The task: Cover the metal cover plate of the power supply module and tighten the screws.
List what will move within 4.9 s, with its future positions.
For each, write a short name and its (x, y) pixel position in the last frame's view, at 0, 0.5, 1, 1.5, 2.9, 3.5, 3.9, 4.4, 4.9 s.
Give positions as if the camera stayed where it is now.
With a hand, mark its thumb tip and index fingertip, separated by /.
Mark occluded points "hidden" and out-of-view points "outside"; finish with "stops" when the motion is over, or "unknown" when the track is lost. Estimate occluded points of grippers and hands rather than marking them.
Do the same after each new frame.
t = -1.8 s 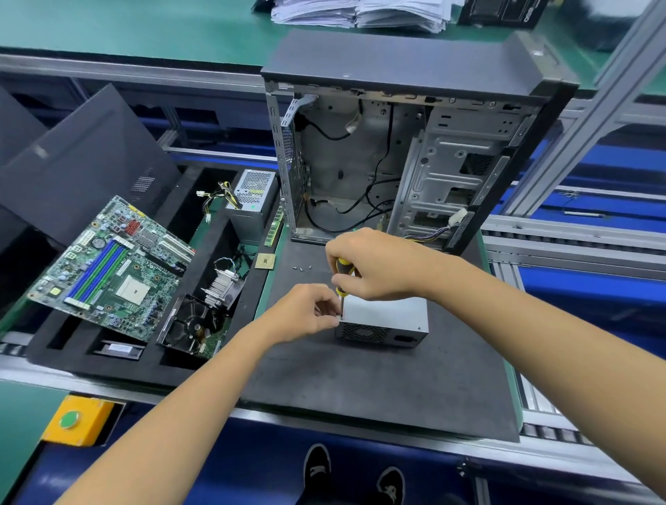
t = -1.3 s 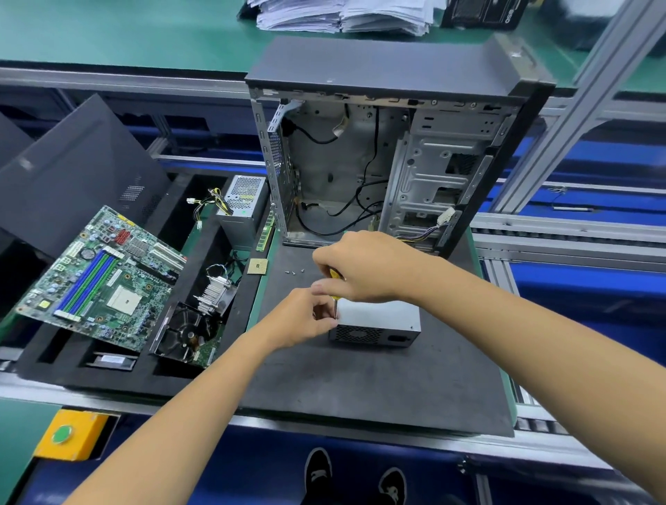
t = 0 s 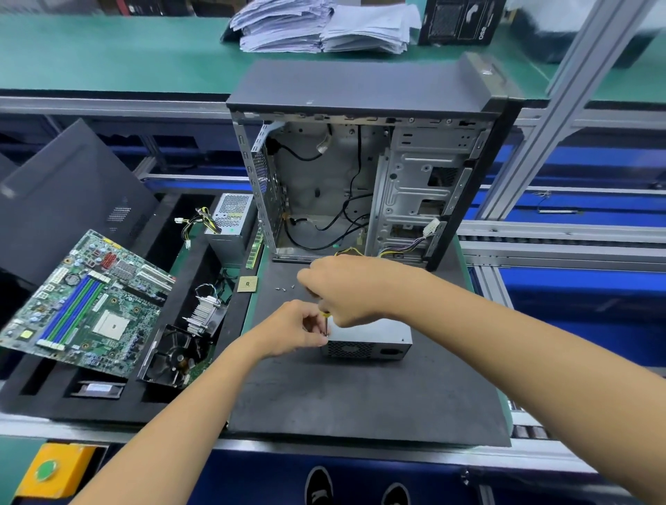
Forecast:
yellow and black screwdriver: (326, 313) (324, 313) (326, 322) (328, 313) (315, 278) (310, 256) (330, 223) (337, 229) (340, 227)
small silver screw: hidden hidden hidden hidden (275, 287) (281, 285) (316, 255) (324, 262) (326, 260)
left hand: (324, 340)/(325, 336) (327, 341)/(321, 336) (329, 340)/(328, 335) (328, 341)/(322, 336) (268, 288)/(272, 281) (272, 284)/(278, 285) (314, 261)/(320, 258) (330, 268)/(326, 263) (331, 265)/(326, 262)
right hand: (324, 306)/(322, 290) (338, 294)/(320, 305) (320, 307)/(317, 292) (309, 292)/(324, 288) (308, 272)/(324, 265) (301, 243)/(315, 242) (327, 197)/(339, 205) (333, 206)/(346, 212) (336, 203)/(347, 209)

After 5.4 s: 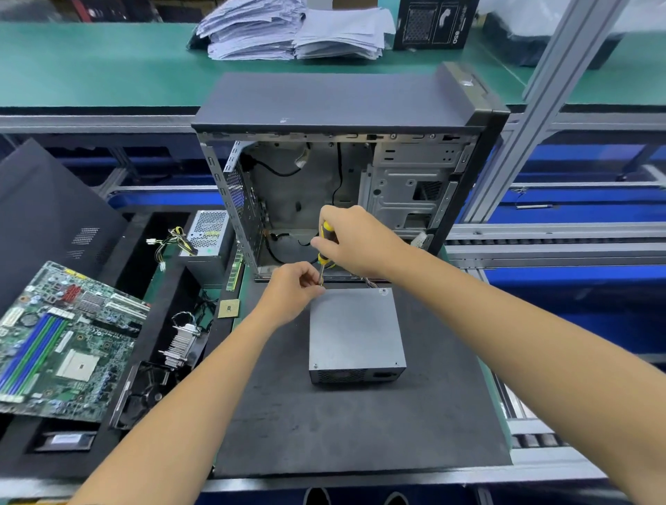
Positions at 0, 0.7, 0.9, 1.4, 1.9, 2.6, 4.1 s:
yellow and black screwdriver: (325, 252) (320, 255) (320, 255) (317, 258) (317, 263) stops
right hand: (313, 234)/(327, 235) (310, 243)/(322, 241) (309, 243)/(322, 240) (305, 241)/(308, 242) (304, 236)/(320, 235) (312, 244)/(311, 238) (315, 246)/(324, 239)

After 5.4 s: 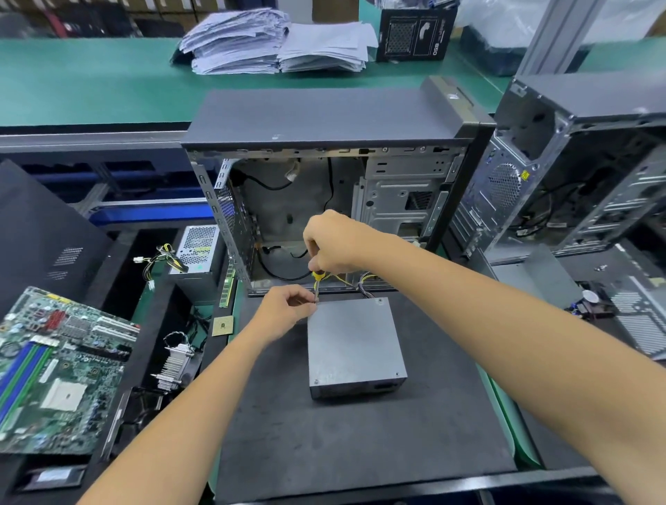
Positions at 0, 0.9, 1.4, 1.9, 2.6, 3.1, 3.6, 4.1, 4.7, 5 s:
yellow and black screwdriver: (317, 276) (322, 276) (319, 276) (318, 272) (318, 250) (311, 268) (343, 240) (388, 249) (400, 252) (397, 261)
small silver screw: hidden hidden hidden hidden hidden (275, 324) (322, 267) (372, 288) (384, 294) (387, 300)
left hand: (314, 306)/(315, 304) (314, 307)/(316, 304) (313, 306)/(317, 303) (314, 306)/(317, 303) (271, 308)/(279, 306) (276, 321)/(274, 324) (321, 272)/(325, 277) (366, 288)/(372, 291) (383, 292)/(377, 295) (387, 297)/(383, 299)
right hand: (313, 260)/(321, 257) (320, 257)/(326, 246) (311, 254)/(321, 247) (304, 245)/(321, 247) (306, 231)/(321, 233) (301, 251)/(316, 251) (337, 209)/(347, 218) (384, 220)/(392, 226) (394, 224)/(401, 231) (389, 234)/(396, 238)

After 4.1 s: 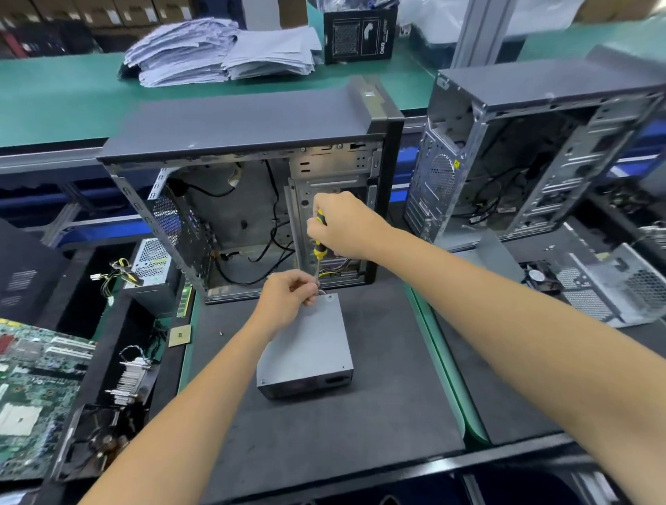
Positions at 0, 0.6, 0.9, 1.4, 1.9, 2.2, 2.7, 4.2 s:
yellow and black screwdriver: (319, 246) (333, 248) (333, 257) (328, 261) (324, 270) stops
small silver screw: (316, 285) (330, 290) (334, 296) stops
left hand: (311, 285)/(317, 289) (331, 289)/(324, 292) (335, 293)/(331, 295) (329, 294)/(330, 293) stops
right hand: (312, 218)/(322, 223) (325, 221)/(333, 227) (322, 231)/(331, 235) (313, 242)/(323, 242) (314, 251)/(319, 246) (305, 241)/(317, 236) (310, 242)/(316, 239) (317, 248)/(324, 242)

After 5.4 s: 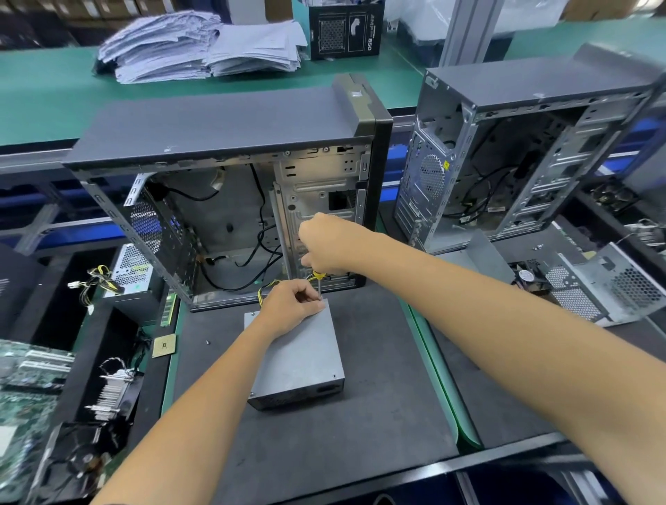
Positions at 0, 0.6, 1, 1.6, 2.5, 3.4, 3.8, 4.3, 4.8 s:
yellow and black screwdriver: (317, 275) (255, 266) (189, 299) (197, 296) (274, 286) (325, 316) (325, 318) (330, 347) (331, 350)
small silver screw: (207, 343) hidden hidden (205, 332) (278, 323) (320, 357) (325, 359) (335, 379) (337, 381)
left hand: (325, 303)/(317, 304) (256, 299)/(260, 298) (198, 342)/(199, 333) (205, 329)/(212, 331) (278, 324)/(281, 324) (310, 354)/(318, 356) (314, 356)/(320, 358) (324, 372)/(333, 375) (332, 375)/(333, 377)
right hand: (303, 253)/(318, 248) (251, 258)/(250, 250) (171, 290)/(187, 283) (183, 283)/(196, 280) (260, 261)/(274, 262) (310, 291)/(321, 291) (307, 297)/(320, 296) (319, 342)/(325, 333) (323, 344)/(325, 338)

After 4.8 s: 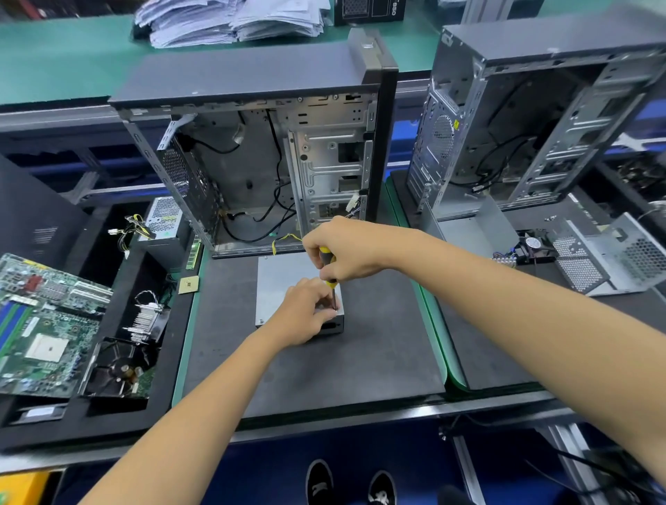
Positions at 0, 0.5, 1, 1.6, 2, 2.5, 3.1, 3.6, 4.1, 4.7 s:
yellow and black screwdriver: (330, 277) (330, 280) (335, 284) (328, 291) (329, 288) (328, 292) (330, 294) (331, 298) (327, 297) (332, 294)
right hand: (322, 272)/(324, 265) (328, 266)/(334, 265) (329, 260)/(335, 255) (315, 260)/(319, 258) (315, 270)/(324, 258) (328, 267)/(330, 261) (327, 276)/(330, 267) (318, 269)/(328, 266) (318, 267)/(318, 261) (323, 267)/(325, 261)

